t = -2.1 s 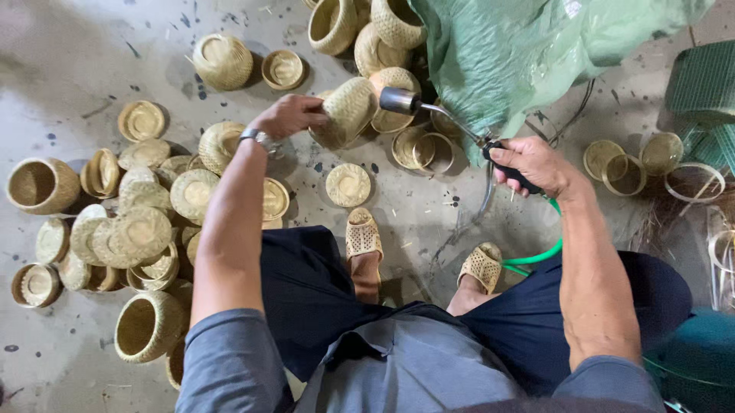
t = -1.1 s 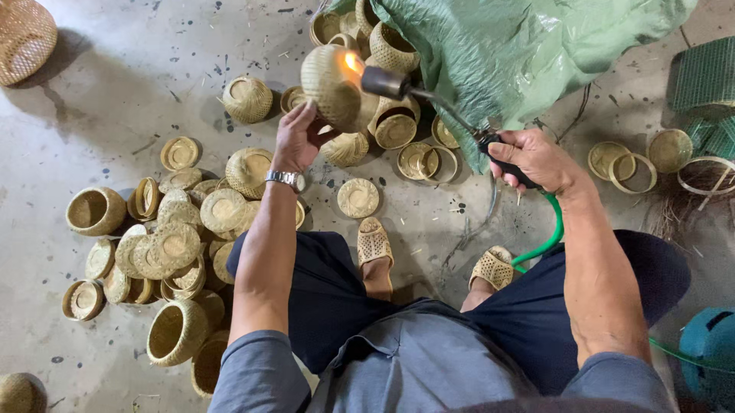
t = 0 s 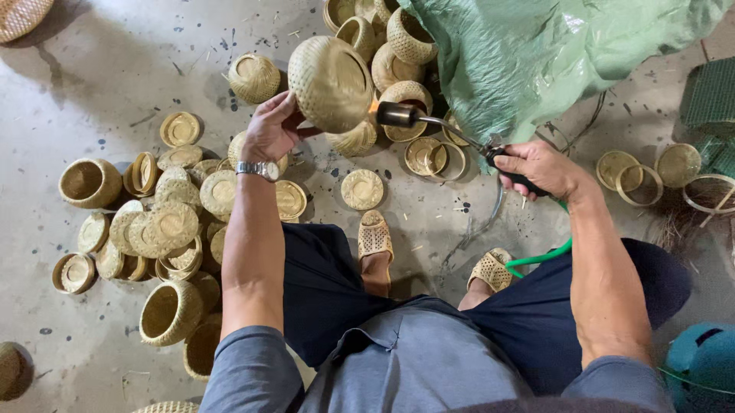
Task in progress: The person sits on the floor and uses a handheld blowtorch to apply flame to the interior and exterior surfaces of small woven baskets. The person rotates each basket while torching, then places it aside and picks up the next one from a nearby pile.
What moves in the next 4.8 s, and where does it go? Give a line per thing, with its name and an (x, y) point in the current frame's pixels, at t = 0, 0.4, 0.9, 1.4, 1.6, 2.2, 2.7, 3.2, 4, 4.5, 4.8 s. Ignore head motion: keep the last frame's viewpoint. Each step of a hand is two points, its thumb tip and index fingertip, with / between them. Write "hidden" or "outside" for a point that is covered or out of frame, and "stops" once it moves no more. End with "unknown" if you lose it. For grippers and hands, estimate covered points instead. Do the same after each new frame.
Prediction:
handheld gas blowtorch: (471, 140) (474, 125) (413, 130) (359, 138) (371, 114) (400, 88) (394, 93) (365, 107) (328, 137) (357, 120) (358, 126)
small round woven basket: (331, 84) (230, 132) (47, 285) (83, 308) stops
small round woven basket: (351, 135) (351, 135) (351, 135) (351, 135) (351, 135) (337, 132) (281, 143) (277, 142) (304, 161) (306, 155) (302, 153)
left hand: (288, 95)/(301, 88) (220, 139)/(223, 143) (169, 230)/(164, 235) (267, 273)/(264, 265) (271, 234)/(270, 224) (342, 154)/(347, 130) (293, 168)/(264, 150) (291, 146)/(247, 146) (302, 181)/(289, 186) (305, 170)/(281, 179) (303, 170)/(277, 166)
right hand: (496, 160)/(497, 174) (499, 153)/(501, 164) (444, 150)/(449, 160) (380, 151)/(386, 149) (382, 131)/(393, 127) (420, 118)/(423, 124) (420, 126)/(425, 134) (392, 134)/(396, 137) (347, 147)/(362, 153) (374, 131)/(388, 143) (375, 135)/(385, 146)

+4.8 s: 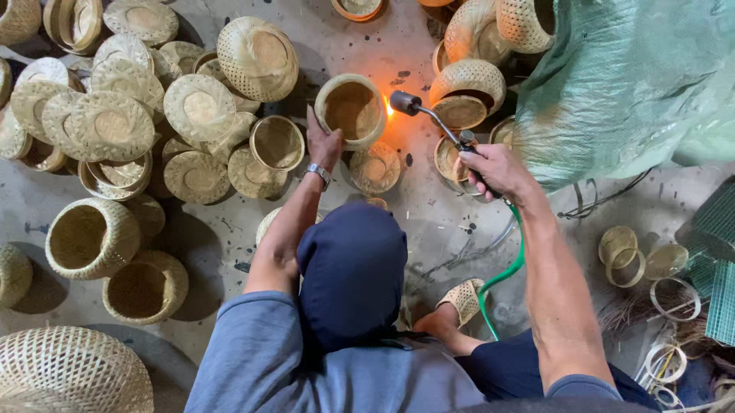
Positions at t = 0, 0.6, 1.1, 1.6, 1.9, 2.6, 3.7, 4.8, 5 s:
handheld gas blowtorch: (449, 131) (451, 132) (454, 130) (405, 101) (407, 143) (381, 116) (446, 127) (493, 158) (492, 154)
small round woven basket: (350, 111) (358, 108) (359, 103) (358, 99) (358, 99) (358, 99) (358, 99) (357, 86) (364, 79)
left hand: (339, 127)/(306, 104) (338, 116)/(308, 96) (334, 119)/(306, 97) (326, 190)/(304, 173) (325, 188)/(307, 170) (345, 187)/(340, 168) (356, 150)/(363, 130) (310, 105)/(327, 90) (332, 96)/(341, 87)
right hand: (464, 155)/(468, 172) (464, 155)/(469, 175) (467, 154)/(470, 172) (418, 124)/(429, 138) (427, 163)/(441, 165) (393, 140)/(411, 138) (457, 159)/(465, 169) (514, 188)/(511, 203) (514, 190)/(511, 207)

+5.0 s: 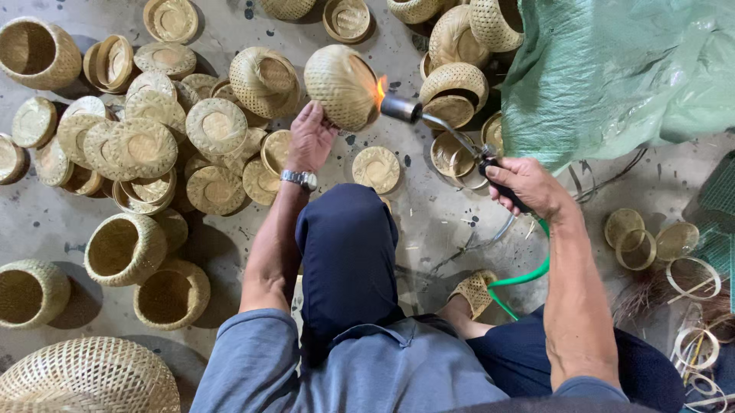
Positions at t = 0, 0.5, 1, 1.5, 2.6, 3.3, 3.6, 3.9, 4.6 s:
handheld gas blowtorch: (464, 139) (446, 142) (449, 128) (454, 127) (443, 123) (454, 141) (457, 142) (451, 144) (473, 148)
small round woven basket: (342, 87) (317, 115) (61, 177) outside stops
small round woven basket: (265, 81) (265, 81) (265, 81) (265, 81) (324, 93) (338, 90) (350, 105) (352, 109) (326, 103)
left hand: (316, 106)/(324, 97) (315, 119)/(322, 110) (128, 188)/(129, 182) (253, 121)/(218, 103) (316, 134)/(296, 80) (306, 105)/(308, 91) (320, 110)/(329, 96) (326, 117)/(332, 102) (284, 118)/(301, 104)
right hand: (488, 168)/(489, 186) (478, 172)/(483, 188) (471, 157)/(474, 169) (472, 162)/(472, 172) (465, 153)/(463, 166) (479, 173)/(476, 187) (480, 171)/(475, 181) (477, 174)/(478, 189) (500, 178)/(501, 192)

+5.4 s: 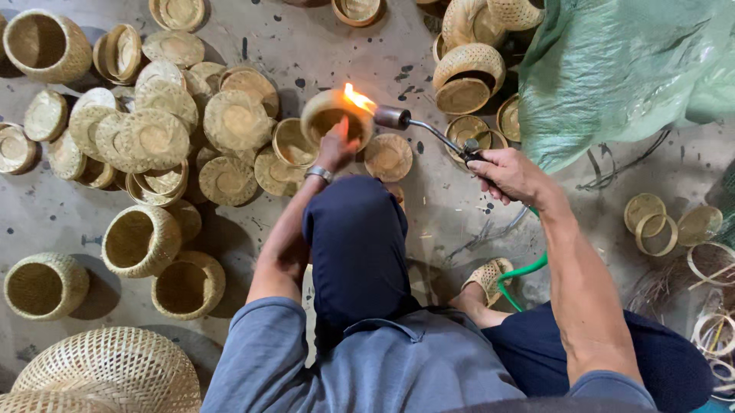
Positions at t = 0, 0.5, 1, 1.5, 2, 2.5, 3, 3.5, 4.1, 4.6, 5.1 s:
handheld gas blowtorch: (450, 140) (432, 142) (380, 102) (368, 103) (373, 109) (382, 105) (390, 76) (397, 83) (394, 86) (459, 100) (445, 121)
small round woven basket: (336, 123) (343, 93) (333, 97) (333, 97) (333, 97) (333, 97) (333, 97) (333, 97) (333, 97) (331, 89) (160, 111)
left hand: (355, 142)/(351, 118) (349, 153)/(346, 130) (361, 218)/(362, 195) (360, 221)/(361, 199) (360, 221)/(361, 199) (361, 222)/(361, 200) (360, 222)/(361, 201) (360, 223)/(361, 203) (356, 208)/(357, 188) (343, 126)/(346, 111) (200, 142)/(199, 139)
right hand: (471, 165)/(481, 184) (448, 159)/(463, 175) (399, 125)/(409, 138) (380, 122)/(393, 122) (385, 123)/(402, 116) (396, 124)/(415, 120) (398, 97)/(415, 97) (410, 104)/(429, 102) (405, 109)/(420, 107) (480, 139)/(481, 146) (464, 154)/(468, 159)

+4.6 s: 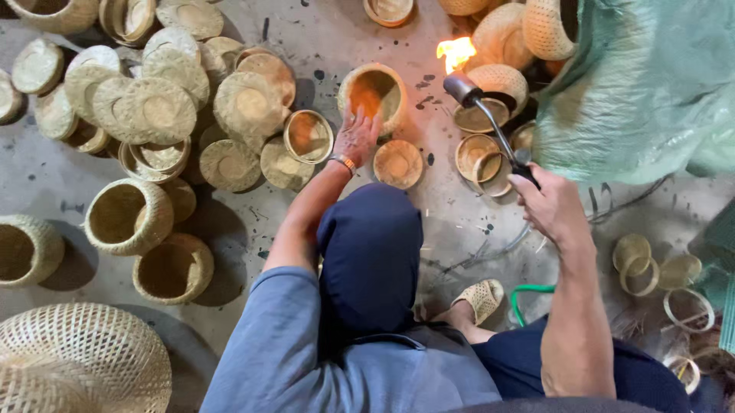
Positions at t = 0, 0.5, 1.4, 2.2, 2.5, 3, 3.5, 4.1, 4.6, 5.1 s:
handheld gas blowtorch: (501, 135) (480, 152) (480, 143) (450, 120) (428, 111) (403, 120) (398, 119) (412, 148) (408, 122) (474, 144)
small round woven basket: (372, 99) (187, 95) (40, 8) stops
small round woven basket: (305, 240) (305, 240) (302, 203) (377, 105) (377, 105) (377, 105) (377, 105) (377, 105) (377, 105) (382, 101)
left hand: (369, 134)/(375, 119) (225, 126)/(224, 123) (313, 240)/(312, 231) (354, 183)/(347, 159) (331, 238)/(321, 220) (327, 242)/(319, 225) (323, 244)/(316, 228) (327, 220)/(323, 206) (366, 156)/(371, 143) (367, 130)/(371, 119)
right hand: (517, 179)/(514, 184) (494, 188)/(495, 193) (494, 179)/(497, 189) (459, 148)/(466, 152) (435, 138)/(446, 138) (418, 145)/(427, 145) (410, 136)/(427, 142) (427, 169)/(442, 170) (418, 140)/(434, 139) (496, 164)/(501, 182)

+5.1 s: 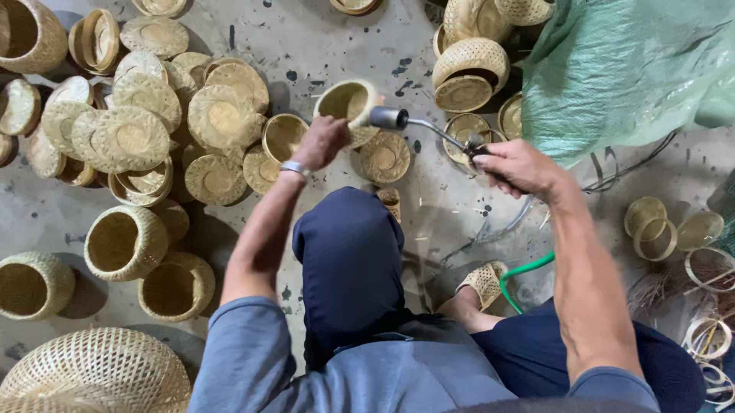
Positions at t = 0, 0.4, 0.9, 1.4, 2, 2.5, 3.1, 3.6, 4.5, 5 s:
handheld gas blowtorch: (452, 140) (463, 132) (446, 144) (522, 135) (516, 147) (520, 170) (577, 191) (493, 177) (556, 188) (549, 201)
small round woven basket: (348, 111) (326, 108) (331, 110) (148, 188) (67, 303) (121, 271) stops
round woven lid: (463, 93) (463, 93) (463, 93) (463, 93) (463, 93) (463, 93) (465, 106) (427, 132) (432, 124) (189, 80)
left hand: (344, 139)/(347, 127) (283, 124)/(297, 114) (320, 121)/(327, 119) (172, 221)/(173, 217) (85, 295)/(83, 300) (360, 149)/(362, 136) (440, 109)/(439, 103) (381, 178)/(387, 155) (423, 151)/(436, 127) (280, 144)/(262, 138)
right hand: (478, 158)/(488, 175) (490, 154)/(492, 168) (474, 167)/(478, 183) (526, 170)/(539, 174) (517, 171)/(530, 175) (525, 199)/(528, 202) (578, 242)/(569, 254) (500, 206)/(498, 212) (561, 232)/(555, 240) (555, 242)/(549, 258)

